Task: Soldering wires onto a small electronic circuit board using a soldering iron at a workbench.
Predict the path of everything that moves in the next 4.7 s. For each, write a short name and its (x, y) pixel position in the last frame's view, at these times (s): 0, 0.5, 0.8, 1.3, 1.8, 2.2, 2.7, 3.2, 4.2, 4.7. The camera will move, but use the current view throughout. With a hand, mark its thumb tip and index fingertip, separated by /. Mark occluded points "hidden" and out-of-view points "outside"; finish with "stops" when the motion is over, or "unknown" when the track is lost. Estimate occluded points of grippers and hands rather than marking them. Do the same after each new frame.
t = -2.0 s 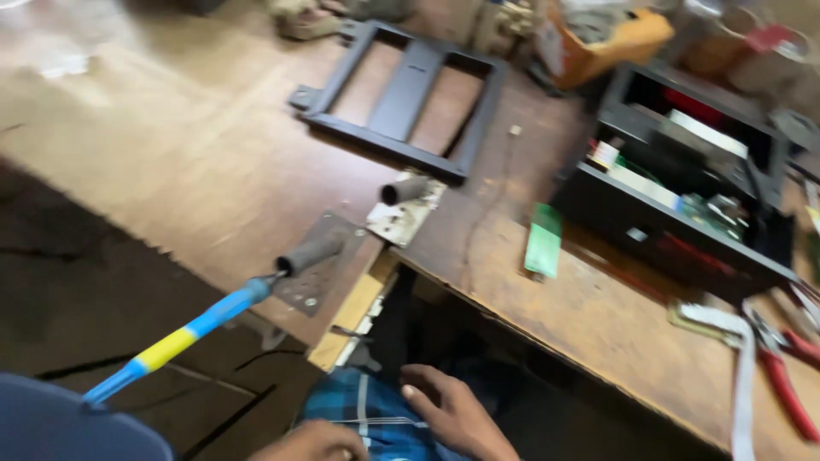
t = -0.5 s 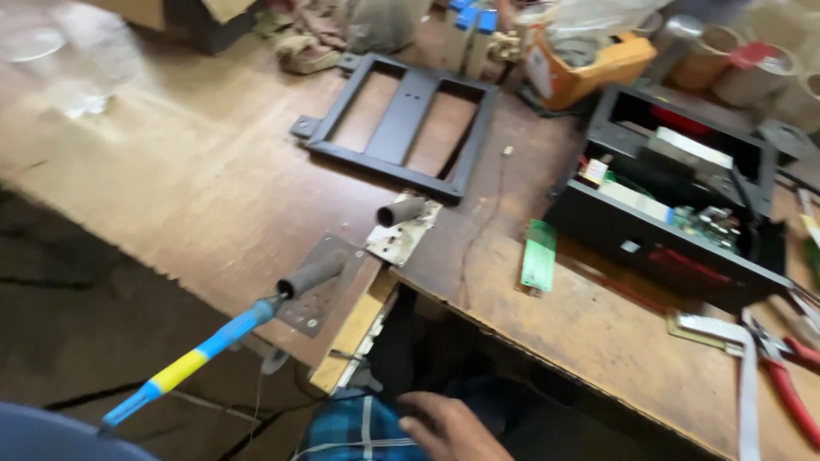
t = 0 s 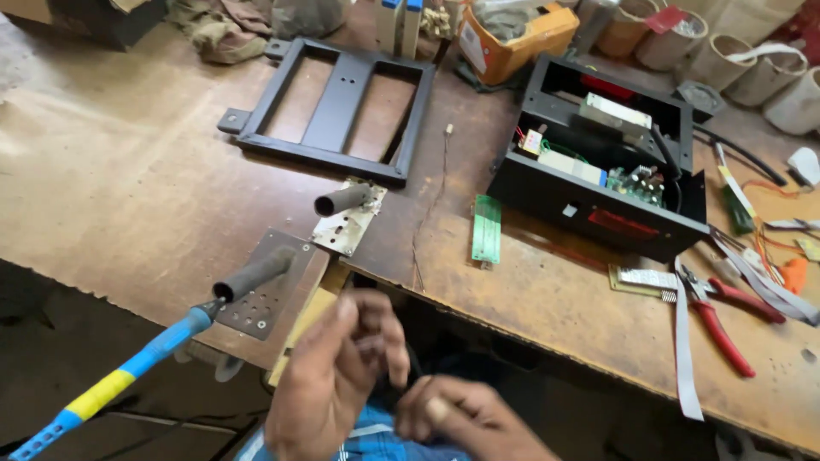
thin twisted wire with white connector: (433, 205) (433, 205) (433, 205) (433, 205) (433, 205) (444, 209) (447, 210) (452, 195) (461, 174) (457, 178)
silver solder wire: hidden hidden hidden hidden (426, 262) (433, 261) (438, 256) (451, 237) hidden hidden
left hand: (335, 302)/(375, 300) (413, 357)/(428, 346) (495, 435)/(489, 382) (367, 301)/(379, 295) (414, 269)/(423, 259) (416, 273)/(425, 267) (422, 266)/(427, 263) (436, 251)/(449, 258) (436, 250)/(439, 264) (452, 260)/(460, 260)
right hand: (430, 402)/(417, 427) (571, 336)/(563, 322) (491, 430)/(490, 414) (476, 313)/(476, 296) (435, 306)/(440, 290) (430, 310)/(445, 283) (436, 304)/(440, 294) (470, 275)/(480, 266) (479, 255)/(475, 222) (465, 263)/(467, 251)

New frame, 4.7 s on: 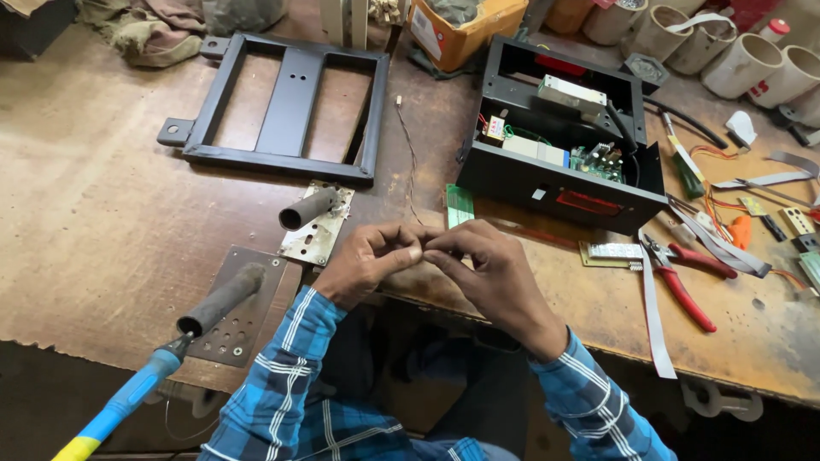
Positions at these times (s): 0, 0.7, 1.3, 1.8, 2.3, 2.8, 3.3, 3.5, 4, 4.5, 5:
blue and yellow soldering iron: (119, 408) (119, 408) (80, 414) (143, 433) (582, 353) (552, 316) (547, 308) (547, 304) (553, 306) (547, 302) (544, 298)
left hand: (417, 255)/(425, 253) (406, 257)/(403, 260) (407, 253)/(396, 257) (408, 252)/(401, 257) (409, 256)/(407, 263) (408, 258)/(411, 262) (407, 261)/(412, 263) (408, 260)/(411, 264) (409, 257)/(415, 260) (407, 257)/(412, 263) (407, 260)/(408, 263)
right hand: (430, 257)/(431, 244) (258, 359)/(252, 310) (94, 452)/(58, 398) outside/(133, 458) (597, 372)/(601, 345) (561, 324)/(568, 303) (551, 312)/(555, 290) (553, 307)/(556, 288) (558, 308)/(558, 289) (551, 302)/(552, 286) (549, 300)/(552, 281)

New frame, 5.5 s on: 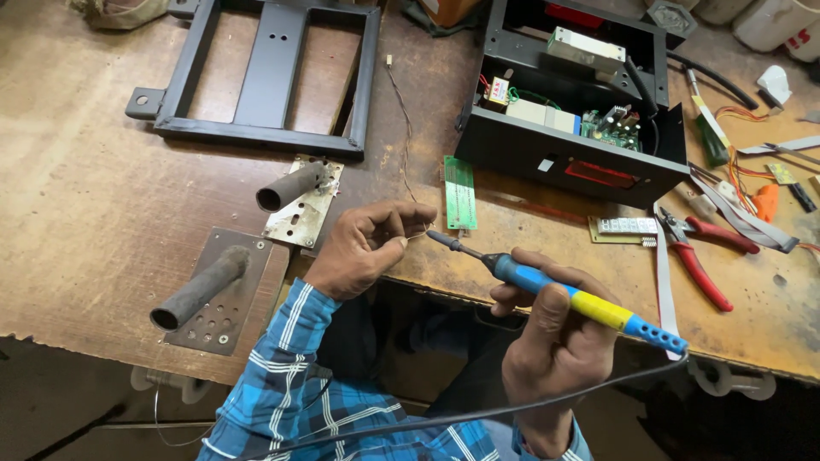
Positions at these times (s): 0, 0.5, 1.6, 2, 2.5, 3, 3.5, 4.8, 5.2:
blue and yellow soldering iron: (545, 286) (542, 284) (548, 287) (561, 291) (567, 292) (564, 289) (553, 282) (550, 276) (557, 279)
right hand: (557, 289)/(553, 267) (551, 285)/(541, 264) (557, 290)/(559, 269) (575, 297)/(573, 274) (582, 295)/(577, 273) (578, 291)/(577, 270) (569, 282)/(553, 261) (563, 276)/(550, 257) (570, 277)/(554, 257)

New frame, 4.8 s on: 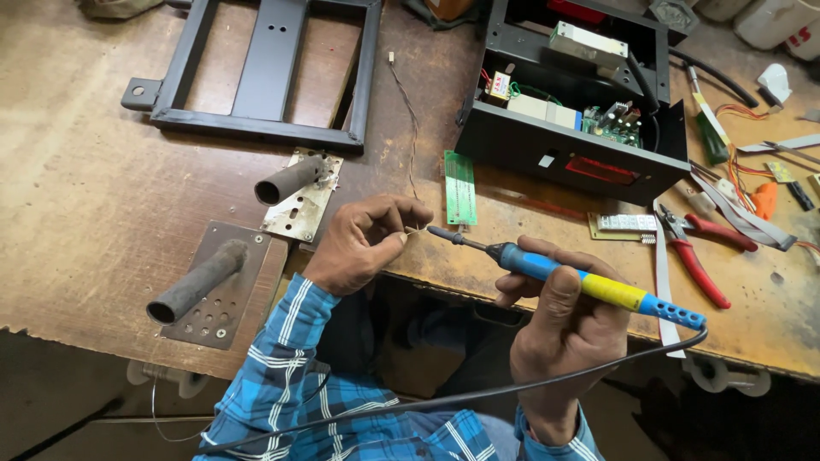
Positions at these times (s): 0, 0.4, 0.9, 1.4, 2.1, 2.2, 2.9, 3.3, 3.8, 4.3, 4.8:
blue and yellow soldering iron: (552, 271) (559, 275) (570, 286) (558, 279) (550, 273) stops
right hand: (566, 271)/(551, 252) (573, 273)/(556, 252) (585, 286)/(575, 265) (571, 278)/(560, 260) (561, 272)/(549, 256) stops

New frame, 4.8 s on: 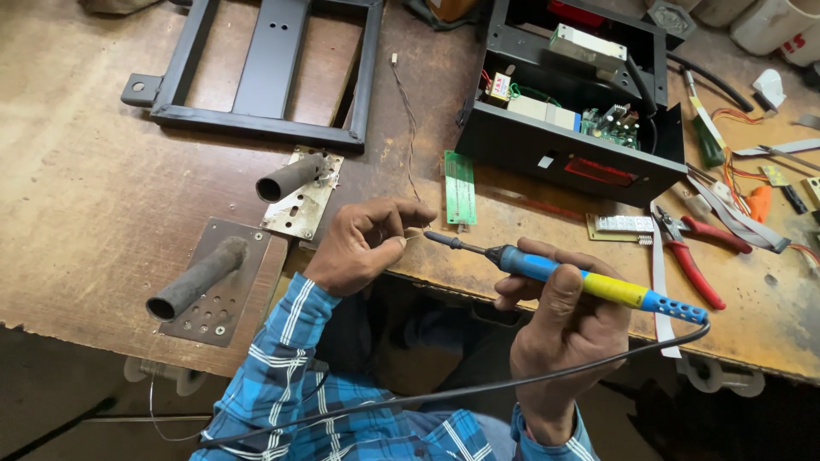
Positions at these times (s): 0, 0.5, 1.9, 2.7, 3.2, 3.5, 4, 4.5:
blue and yellow soldering iron: (553, 271) (570, 278) (612, 298) (659, 302) (653, 304) (663, 280) stops
silver solder wire: (413, 237) (413, 232) (413, 220) (454, 224) hidden hidden hidden hidden
left hand: (397, 241)/(392, 249) (398, 236)/(397, 242) (397, 222)/(396, 229) (445, 226)/(444, 217) (455, 267)/(468, 241) (456, 275)/(476, 246) (449, 259)/(462, 232) (455, 271)/(469, 244)
right hand: (565, 269)/(555, 254) (589, 275)/(574, 256) (637, 298)/(614, 281) (689, 298)/(645, 285) (681, 300)/(651, 288) (688, 275)/(656, 261) (689, 270)/(646, 253) (689, 271)/(643, 257)

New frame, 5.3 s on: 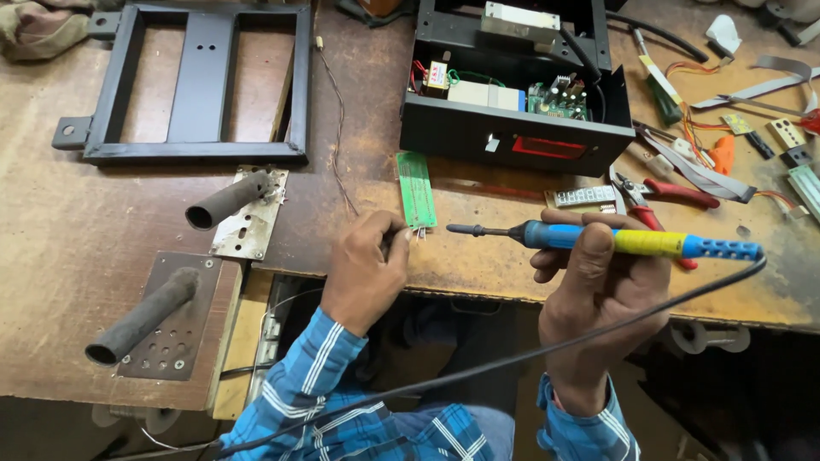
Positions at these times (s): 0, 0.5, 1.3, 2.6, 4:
blue and yellow soldering iron: (582, 238) (564, 222) (556, 207) (524, 191) (462, 157)
right hand: (599, 229)/(585, 230) (579, 210)/(570, 211) (568, 192)/(560, 197) (526, 177)/(529, 176) (446, 147)/(459, 140)

